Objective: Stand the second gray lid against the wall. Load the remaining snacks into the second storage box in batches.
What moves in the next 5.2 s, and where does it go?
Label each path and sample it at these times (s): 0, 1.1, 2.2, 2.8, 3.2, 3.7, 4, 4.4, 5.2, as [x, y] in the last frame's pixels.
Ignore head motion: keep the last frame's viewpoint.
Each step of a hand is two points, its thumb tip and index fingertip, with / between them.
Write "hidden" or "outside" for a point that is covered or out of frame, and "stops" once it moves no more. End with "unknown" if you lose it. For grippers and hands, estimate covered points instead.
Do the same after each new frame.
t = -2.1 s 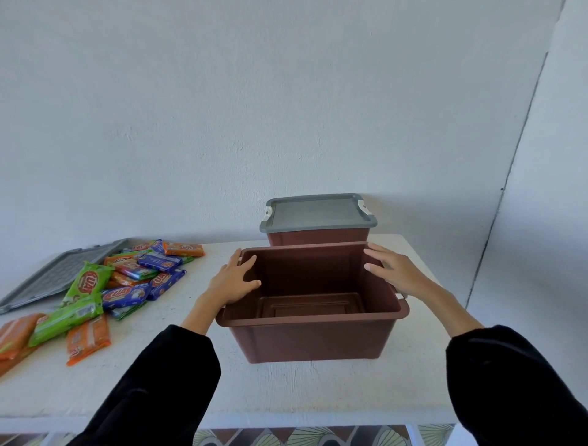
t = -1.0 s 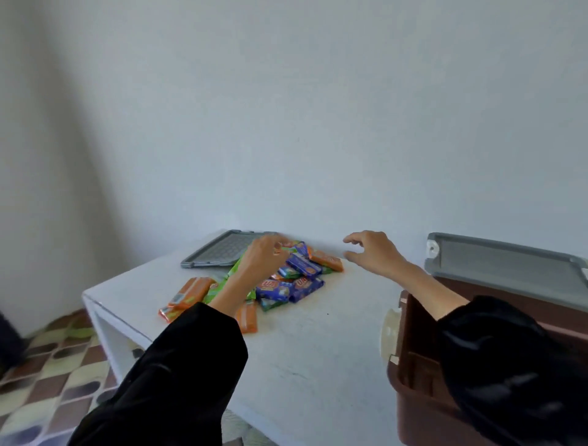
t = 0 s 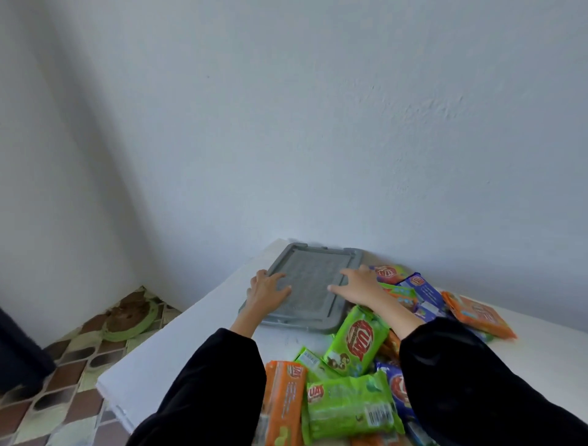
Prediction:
gray patterned lid: [311, 286] [568, 245] outside outside stops
orange snack pack: [283, 400] [283, 400] [283, 400] [283, 400] [281, 415] [280, 407] [512, 424] hidden outside
green snack pack: [351, 405] [351, 405] [351, 405] [351, 405] [342, 412] [350, 402] outside hidden outside
left hand: [290, 286]/[282, 272] [533, 277]/[512, 219] [560, 315]/[555, 261] [337, 358]/[324, 320] [301, 412]/[285, 360] [300, 431]/[294, 361] outside/[517, 360] unknown
right hand: [326, 285]/[341, 267] outside outside [394, 373]/[393, 333] [340, 443]/[339, 379] [357, 445]/[349, 364] outside unknown

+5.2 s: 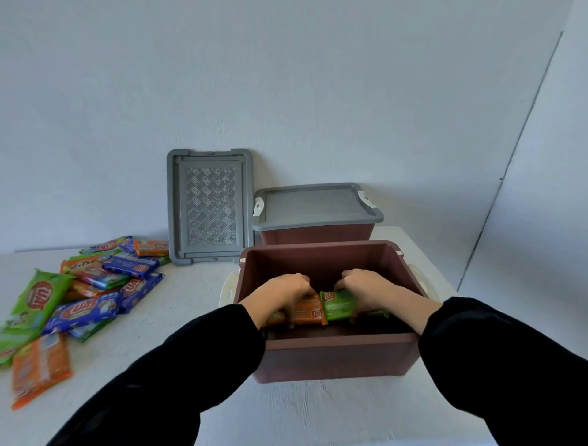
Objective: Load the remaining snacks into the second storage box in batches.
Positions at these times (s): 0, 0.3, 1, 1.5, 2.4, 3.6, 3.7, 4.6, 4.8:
green snack pack: [347, 305] [345, 305] hidden hidden hidden [349, 318] stops
orange snack pack: outside outside outside outside outside [299, 302] [299, 304] [291, 307] [291, 307]
orange snack pack: [40, 368] [40, 368] [40, 368] [38, 369] [70, 321] [352, 295] [350, 299] hidden hidden
left hand: [294, 323]/[317, 289] [291, 321]/[308, 289] [75, 281]/[82, 267] outside outside [298, 317]/[311, 281] [297, 319]/[309, 285] [150, 244]/[154, 230] [64, 263]/[64, 243]
right hand: [350, 320]/[334, 286] [351, 318]/[334, 286] [125, 265]/[127, 247] outside/[16, 350] [48, 340]/[35, 310] [358, 309]/[327, 279] [357, 310]/[327, 283] [183, 247]/[175, 228] [115, 261]/[108, 242]

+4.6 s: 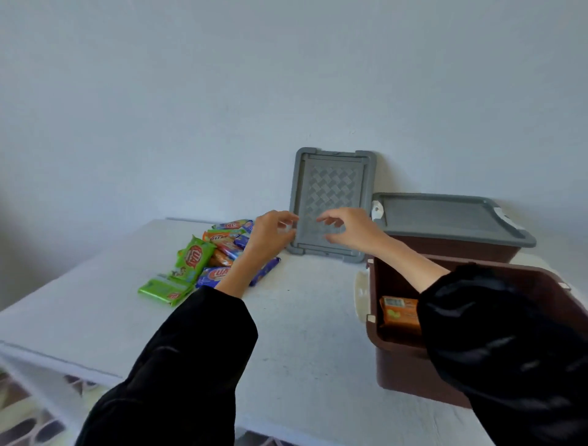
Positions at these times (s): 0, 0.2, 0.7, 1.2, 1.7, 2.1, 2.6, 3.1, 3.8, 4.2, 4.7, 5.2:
green snack pack: [192, 259] [193, 258] [197, 254] [191, 258] [190, 258] [241, 225] [428, 271] [429, 311] [436, 309] [420, 310] stops
blue snack pack: [214, 276] [214, 276] [221, 275] [220, 278] [229, 277] [303, 229] [501, 284] [497, 320] [491, 316] [488, 321] stops
rainbow snack pack: [223, 287] [223, 287] [223, 287] [223, 287] [223, 287] [223, 287] [223, 287] [223, 287] [223, 287] [223, 287] [223, 287] [213, 281]
left hand: [294, 231]/[297, 218] [226, 234]/[226, 218] [210, 261]/[195, 236] [203, 266]/[191, 238] [205, 269]/[193, 241] [247, 243]/[252, 206] [423, 289]/[448, 252] [421, 324]/[446, 296] [416, 328]/[447, 291] [361, 243]/[364, 233] [197, 248]/[198, 241] [183, 288]/[181, 284]
right hand: [323, 237]/[316, 220] [263, 240]/[257, 223] [213, 282]/[213, 261] [223, 288]/[217, 270] [222, 290]/[219, 262] [300, 244]/[289, 215] [483, 302]/[457, 259] [489, 334]/[465, 295] [480, 328]/[460, 286] [396, 251]/[391, 221] [228, 254]/[225, 232] [211, 289]/[205, 271]

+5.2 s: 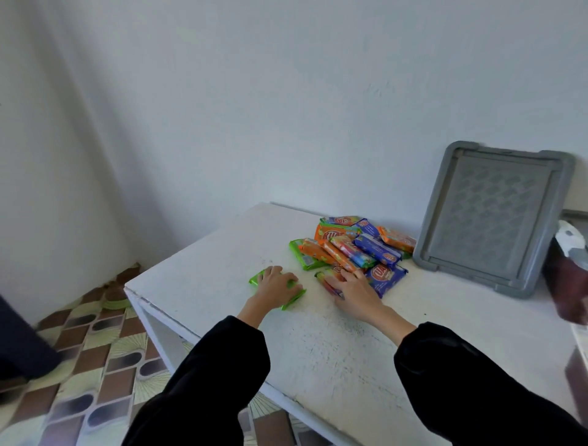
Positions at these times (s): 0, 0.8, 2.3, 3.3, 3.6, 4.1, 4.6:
green snack pack: [277, 287] [276, 304] outside outside stops
rainbow snack pack: [334, 284] [334, 299] outside outside stops
orange snack pack: [317, 252] [317, 252] [317, 252] [317, 252] [318, 253] [321, 256] [309, 264]
blue snack pack: [377, 249] [377, 249] [377, 249] [377, 249] [375, 247] [372, 244] [384, 263]
left hand: [302, 285]/[297, 278] [292, 306]/[276, 281] outside [574, 263]/[581, 249] [400, 220]/[405, 208] [321, 238]/[321, 234] [308, 272]/[303, 251]
right hand: [333, 292]/[324, 270] [329, 313]/[326, 287] outside outside [443, 219]/[437, 195] [368, 244]/[364, 232] [383, 267]/[374, 249]

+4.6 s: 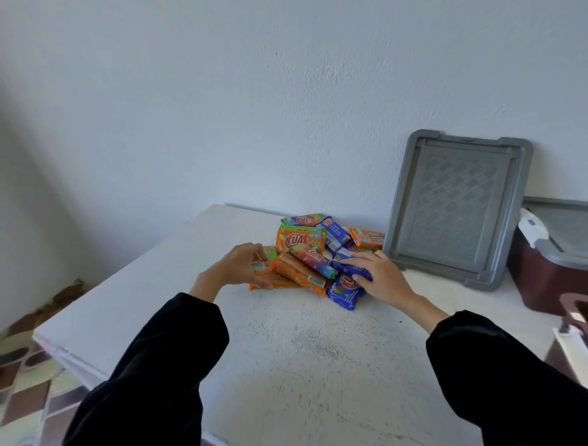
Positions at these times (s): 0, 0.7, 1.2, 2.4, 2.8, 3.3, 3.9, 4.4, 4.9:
orange snack pack: [271, 279] [260, 304] [251, 330] outside outside outside outside stops
blue snack pack: [354, 268] [361, 281] [376, 298] outside outside outside outside stops
orange snack pack: [300, 274] [300, 274] [300, 274] [300, 274] [300, 274] [300, 274] [300, 274] [300, 274] [300, 293]
left hand: [271, 287]/[263, 263] [269, 312]/[268, 282] [260, 341]/[248, 306] outside outside outside outside [397, 249]/[398, 230] [306, 303]/[301, 269]
right hand: [352, 272]/[342, 253] [350, 288]/[338, 255] [369, 314]/[345, 277] outside outside outside outside [448, 264]/[428, 230] [346, 294]/[327, 255]

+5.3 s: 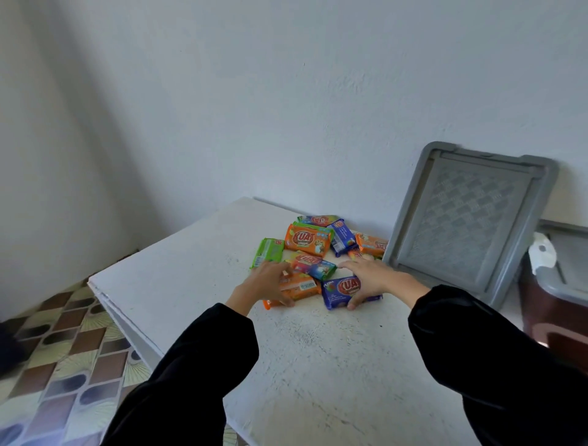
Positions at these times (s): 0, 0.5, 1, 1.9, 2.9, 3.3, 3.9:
orange snack pack: [293, 289] [296, 292] [308, 281] outside outside outside outside
blue snack pack: [347, 291] [347, 292] [366, 272] outside outside outside outside
left hand: [296, 301]/[293, 271] [300, 300]/[300, 271] [317, 289]/[319, 260] outside outside outside [296, 241]/[290, 226]
right hand: [344, 306]/[336, 262] [345, 308]/[332, 276] [362, 289]/[350, 257] outside outside outside [347, 245]/[335, 222]

